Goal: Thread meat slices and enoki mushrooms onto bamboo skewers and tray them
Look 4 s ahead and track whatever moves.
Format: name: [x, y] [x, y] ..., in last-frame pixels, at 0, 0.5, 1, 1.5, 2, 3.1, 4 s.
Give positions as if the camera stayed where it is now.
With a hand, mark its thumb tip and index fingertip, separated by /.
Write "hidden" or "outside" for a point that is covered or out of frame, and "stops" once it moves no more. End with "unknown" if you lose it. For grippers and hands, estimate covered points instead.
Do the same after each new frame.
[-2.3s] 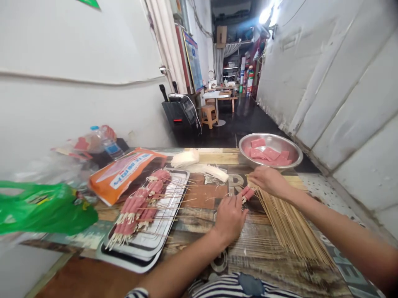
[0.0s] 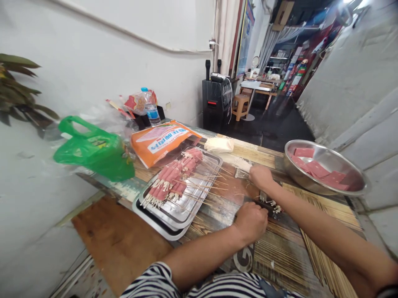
small bunch of enoki mushrooms: hidden [248, 162] [248, 163] [248, 163] [251, 163] [257, 155] [270, 193]
left hand: [266, 217]/[263, 218] [265, 215]/[263, 216] [250, 184]/[253, 182] [252, 175]/[253, 174] [255, 173]/[253, 174] [257, 175]/[257, 179] [275, 181]/[276, 186]
right hand: [253, 175]/[254, 174] [257, 170]/[258, 173] [256, 172]/[257, 175] [254, 172]/[258, 176] [255, 172]/[262, 176] [258, 164]/[262, 170] [276, 181]/[277, 183]

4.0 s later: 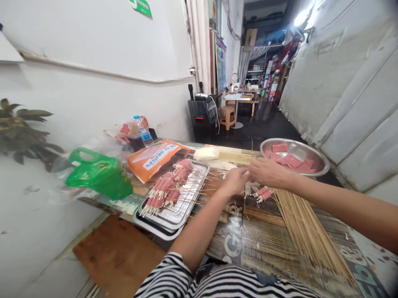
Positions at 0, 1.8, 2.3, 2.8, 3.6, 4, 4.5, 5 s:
small bunch of enoki mushrooms: [248, 185] [246, 195] [247, 197] [244, 194] [261, 218] [259, 216] [264, 207] [260, 220]
pink meat slice: hidden hidden [277, 150] [271, 189] [261, 230] [261, 230] [263, 227] [261, 231]
left hand: [250, 174]/[253, 179] [250, 193]/[251, 200] [250, 195]/[252, 202] [250, 189]/[250, 192] [265, 223]/[264, 227] [260, 220]/[262, 224] [265, 209]/[271, 204] [265, 220]/[267, 216]

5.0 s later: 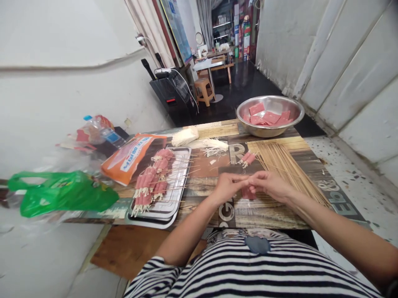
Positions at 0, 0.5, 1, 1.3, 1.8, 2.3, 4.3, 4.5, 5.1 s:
small bunch of enoki mushrooms: [246, 182] hidden hidden hidden hidden hidden [226, 180] [224, 178] [224, 176]
pink meat slice: [249, 191] [249, 186] [248, 185] [247, 185] [247, 182] [247, 182] [245, 180] stops
left hand: [250, 182]/[252, 177] [251, 190]/[253, 193] [247, 195]/[250, 195] [250, 201]/[251, 197] [251, 194]/[255, 192] [250, 191]/[252, 192] [248, 190]/[249, 188] [249, 187]/[250, 188] [248, 185]/[248, 191]
right hand: [248, 180]/[249, 183] [253, 193]/[247, 193] [255, 199]/[249, 196] [255, 199]/[250, 196] [253, 190]/[252, 194] [251, 189]/[252, 192] unknown

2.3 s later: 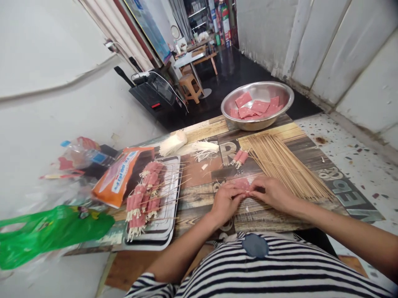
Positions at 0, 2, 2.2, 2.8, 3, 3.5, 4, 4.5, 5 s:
left hand: [247, 195]/[249, 195] [245, 193]/[246, 191] [245, 191]/[247, 191] [243, 187]/[245, 194] [243, 188]/[245, 192] [243, 186]/[242, 188] [243, 186]/[245, 185] [242, 184]/[244, 180] [242, 183]/[244, 181]

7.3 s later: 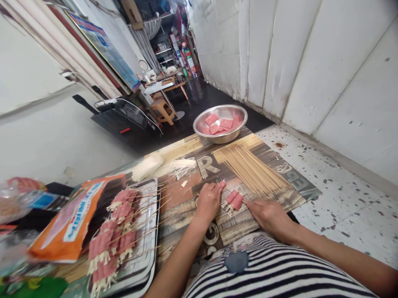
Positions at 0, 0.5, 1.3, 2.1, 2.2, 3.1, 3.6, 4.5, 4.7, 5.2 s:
bamboo skewer with meat and enoki rolls: [234, 199] [231, 196] [226, 190] [214, 179] stops
pink meat slice: [221, 185] [221, 186] [221, 186] [211, 178] stops
bamboo skewer: hidden hidden hidden hidden hidden [237, 164] [243, 185] [242, 190] stops
left hand: [222, 187]/[223, 190] [222, 187]/[223, 192] [228, 194]/[224, 188] [215, 182]/[213, 178] [215, 181]/[213, 176] [218, 183]/[214, 175] [218, 182]/[213, 173] [217, 182]/[214, 175] [218, 183]/[215, 175] [218, 182]/[218, 177]
right hand: [251, 207]/[249, 210] [246, 204]/[243, 206] [241, 199]/[238, 201] [236, 165]/[241, 170] [239, 167]/[245, 170] [243, 162]/[246, 165] [266, 198]/[254, 191] [267, 199]/[254, 193] [267, 199]/[255, 194] [264, 197]/[252, 194]

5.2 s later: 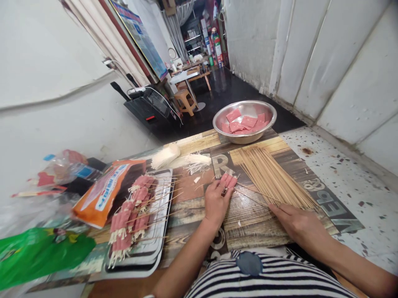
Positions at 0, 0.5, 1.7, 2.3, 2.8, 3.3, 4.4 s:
bamboo skewer with meat and enoki rolls: [228, 181] [228, 180] [228, 181] [228, 180] [230, 182] [140, 186] hidden
pink meat slice: [225, 179] [224, 178] [224, 178] [224, 178] [226, 180] [134, 186] hidden
bamboo skewer: [256, 199] [252, 198] [245, 194] [242, 193] [249, 190] [168, 187] hidden
left hand: [232, 187]/[232, 181] [231, 186]/[231, 180] [232, 186]/[233, 177] [231, 186]/[233, 177] [220, 206]/[220, 198] [213, 213]/[214, 208] [207, 215]/[210, 208]
right hand: [283, 215]/[268, 207] [273, 210]/[260, 202] [264, 202]/[251, 195] [255, 199]/[245, 193] [265, 196]/[265, 200] [176, 184]/[181, 189] [239, 124]/[237, 123]

